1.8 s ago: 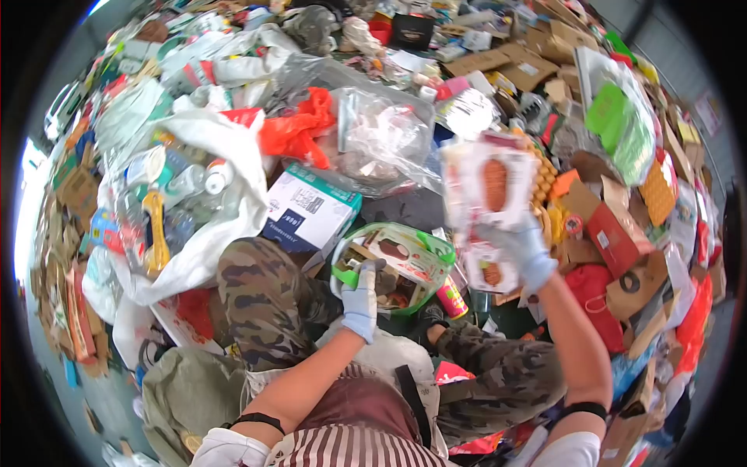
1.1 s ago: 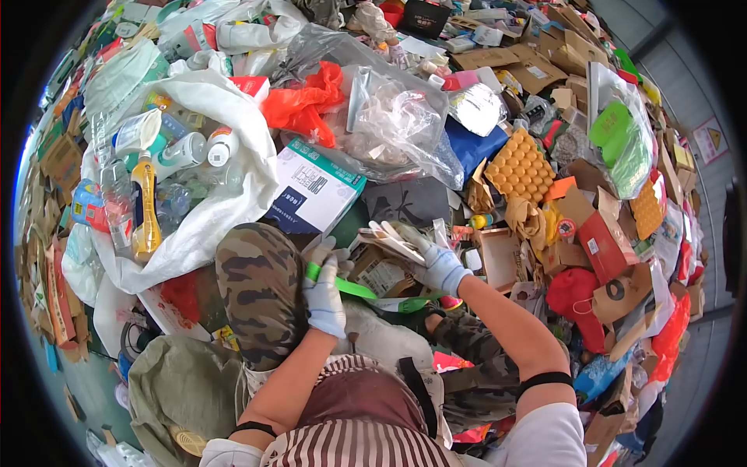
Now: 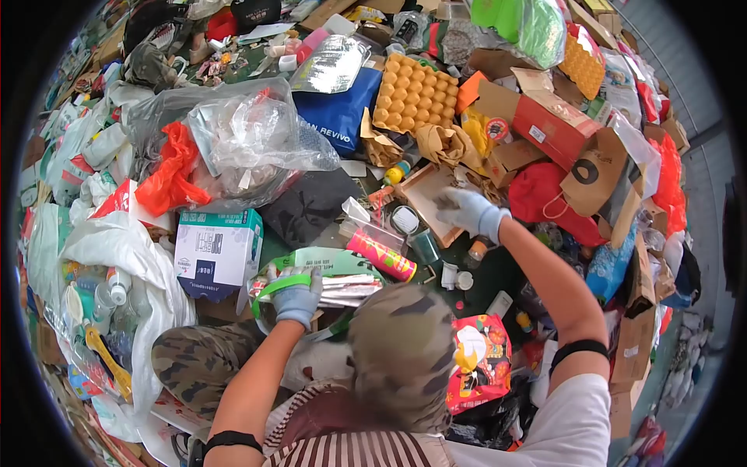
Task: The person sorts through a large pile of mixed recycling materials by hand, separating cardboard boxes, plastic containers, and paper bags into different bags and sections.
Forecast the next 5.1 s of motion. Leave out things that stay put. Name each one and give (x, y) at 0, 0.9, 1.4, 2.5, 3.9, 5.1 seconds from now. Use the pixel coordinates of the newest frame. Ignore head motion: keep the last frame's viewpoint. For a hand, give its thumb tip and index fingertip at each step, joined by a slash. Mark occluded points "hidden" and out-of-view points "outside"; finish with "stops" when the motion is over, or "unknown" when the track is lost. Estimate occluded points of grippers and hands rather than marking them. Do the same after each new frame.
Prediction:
green tote bag with green handles: (321, 290) (329, 265) (338, 269) (337, 268) (320, 248) (332, 254)
small orange and white wrapper: (381, 198) (349, 200) (447, 235) (437, 283) hidden hidden
small white paper packet: hidden hidden hidden (448, 259) (312, 275) hidden
left hand: (316, 273)/(309, 274) (318, 257)/(315, 262) (319, 249)/(315, 254) (318, 249)/(315, 255) (270, 252)/(268, 243) (306, 255)/(294, 238)
right hand: (441, 215)/(437, 201) (348, 205)/(357, 198) (440, 234)/(449, 228) (443, 262)/(452, 258) (337, 284)/(331, 277) (292, 266)/(282, 256)

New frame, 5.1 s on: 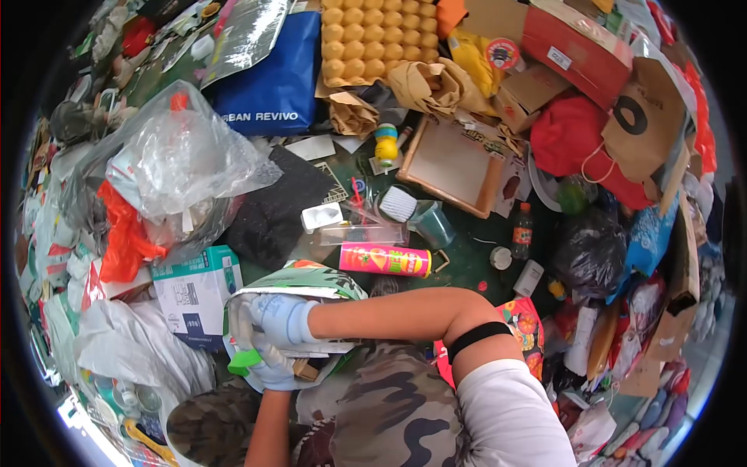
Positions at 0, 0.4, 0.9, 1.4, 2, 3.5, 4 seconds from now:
green tote bag with green handles: (298, 315) (298, 321) (307, 316) (308, 313) stops
shallow open cardboard box: (453, 165) (453, 165) (453, 165) (439, 200) (437, 241) (440, 249) (440, 249)
flattened white ice cream carton: (511, 189) (511, 189) (511, 189) (511, 189) (511, 189) (511, 189) (452, 173)
left hand: (262, 337)/(246, 307) (295, 311)/(287, 294) (284, 316)/(279, 303) (284, 315)/(281, 308) stops
right hand: (262, 328)/(248, 315) (345, 230)/(327, 209) (451, 260)/(452, 247) (417, 256)/(422, 251) (451, 217)/(468, 196) (465, 209)/(462, 188) (478, 185)/(465, 149)

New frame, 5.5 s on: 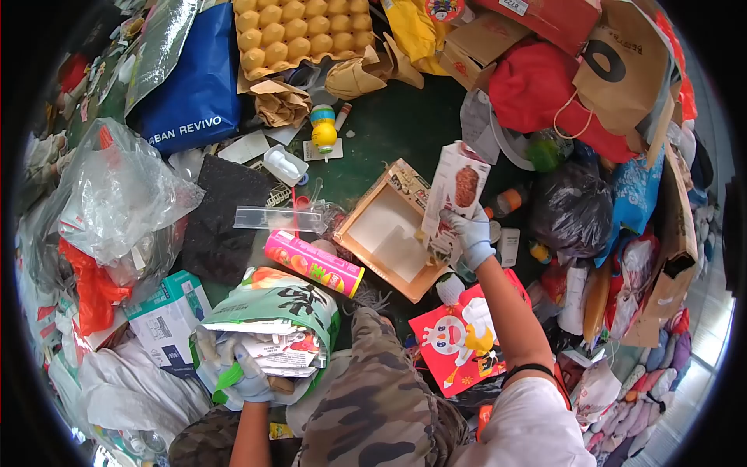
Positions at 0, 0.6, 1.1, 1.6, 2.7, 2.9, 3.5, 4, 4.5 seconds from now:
green tote bag with green handles: (271, 336) (279, 334) (266, 334) (261, 335) (258, 344) (257, 345) (244, 368) (246, 461) (234, 466)
flattened white ice cream carton: (455, 198) (431, 231) (346, 100) (303, 135) (324, 119) (266, 93) (391, 88) (181, 460) (227, 401)
large crumpled brown paper: (369, 70) (369, 70) (354, 72) (390, 77) hidden hidden (309, 102) (201, 466) hidden
left hand: (235, 347)/(237, 340) (238, 347)/(232, 338) (236, 350)/(238, 344) (238, 353)/(239, 346) (240, 350)/(238, 343) (240, 351)/(237, 344) (237, 355)/(234, 351) outside/(224, 455) outside
right hand: (442, 212)/(449, 199) (428, 264)/(435, 251) (400, 95)/(385, 86) (375, 177)/(362, 116) (342, 151)/(339, 138) (274, 134)/(277, 126) (380, 132)/(382, 97) (244, 451)/(219, 412) (275, 402)/(258, 379)

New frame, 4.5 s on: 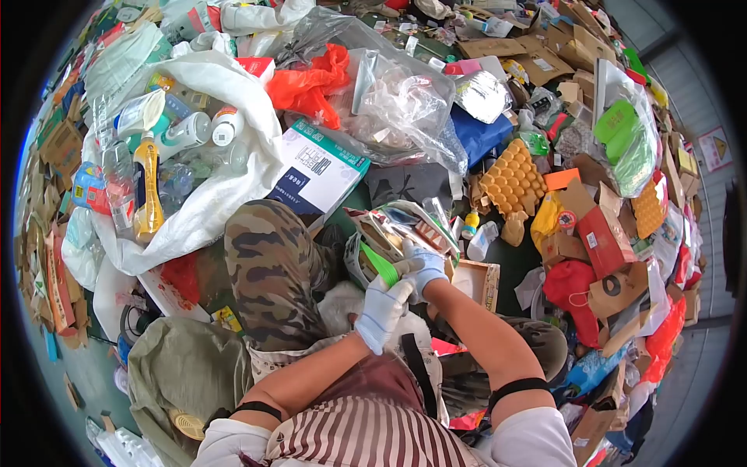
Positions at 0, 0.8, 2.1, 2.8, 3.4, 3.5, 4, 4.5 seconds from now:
green tote bag with green handles: (399, 248) (394, 244) (410, 239) (390, 240) (411, 236) (415, 241) (438, 248) (414, 243)
flattened white ice cream carton: (411, 231) (363, 204) (409, 230) stops
crumpled brown paper bag: (481, 191) (481, 191) (481, 191) (484, 191) (526, 194) (488, 194) (400, 231) (410, 267)
left hand: (410, 277)/(416, 264) (401, 295)/(400, 287) (417, 261)/(402, 263) (398, 260)/(396, 241) (428, 262)/(417, 260) (425, 267)/(418, 267) (432, 245)/(436, 243) (417, 273)/(414, 259)
right hand: (397, 270)/(406, 251) (378, 238)/(394, 222) (488, 230)/(487, 224) (480, 203)/(486, 205) (525, 226)/(524, 210) (493, 235)/(499, 227) (401, 267)/(400, 256) (503, 243)/(500, 234)

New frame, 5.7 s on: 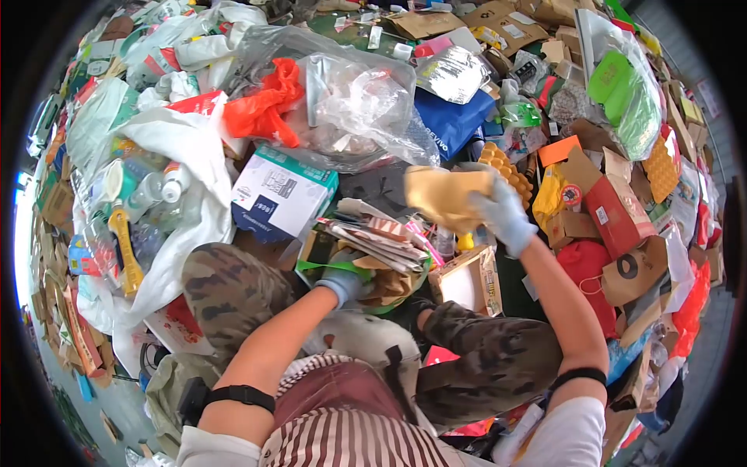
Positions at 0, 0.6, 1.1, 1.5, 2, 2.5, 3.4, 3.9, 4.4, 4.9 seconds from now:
green tote bag with green handles: (366, 259) (362, 269) (365, 270) (357, 276) (358, 271) (359, 275) (355, 264) (391, 269) (395, 274) (379, 249)
brown paper piece: (446, 196) (408, 259) (376, 308) stops
left hand: (376, 282)/(371, 271) (382, 268)/(381, 241) (381, 284)/(385, 270) (364, 284)/(364, 275) (364, 287)/(362, 279) (363, 290)/(363, 284) (388, 260)/(389, 245) (396, 245)/(397, 242) (442, 241)/(430, 228) (395, 262)/(383, 258)
right hand: (469, 209)/(464, 186) (361, 272)/(365, 248) (424, 267)/(420, 248) (414, 279)/(414, 273) (444, 264)/(445, 262) (441, 250)/(445, 246) (380, 307)/(387, 283) (372, 299)/(386, 288) (385, 312)/(381, 305) (377, 234)/(380, 229)

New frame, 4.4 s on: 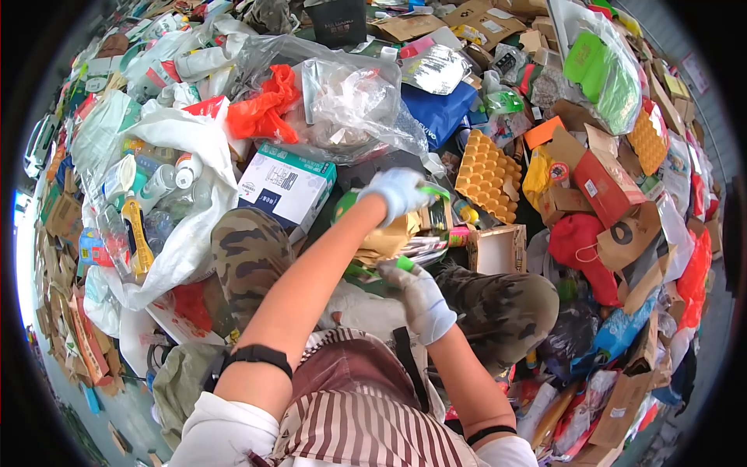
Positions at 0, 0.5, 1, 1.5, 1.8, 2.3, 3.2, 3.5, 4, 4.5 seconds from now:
green tote bag with green handles: (391, 233) (376, 223) (383, 234) (380, 246) (376, 251) (374, 255) (371, 249) (367, 248) (376, 246) (378, 248)
left hand: (432, 202)/(421, 194) (391, 228)/(380, 226) (394, 248)/(382, 253) (384, 252)/(377, 243) (382, 257)/(366, 256) (372, 251)/(367, 251) (375, 254)/(370, 264) (368, 253)/(369, 258) (373, 252)/(374, 260) (366, 254)/(374, 260)
right hand: (384, 267)/(380, 262) (374, 212)/(377, 209) (399, 230)/(399, 227) (360, 219)/(364, 220) (353, 213)/(355, 217) (362, 227)/(373, 230) (374, 242)/(385, 258) (380, 257)/(374, 256) (399, 256)/(406, 252) (378, 262)/(373, 253)

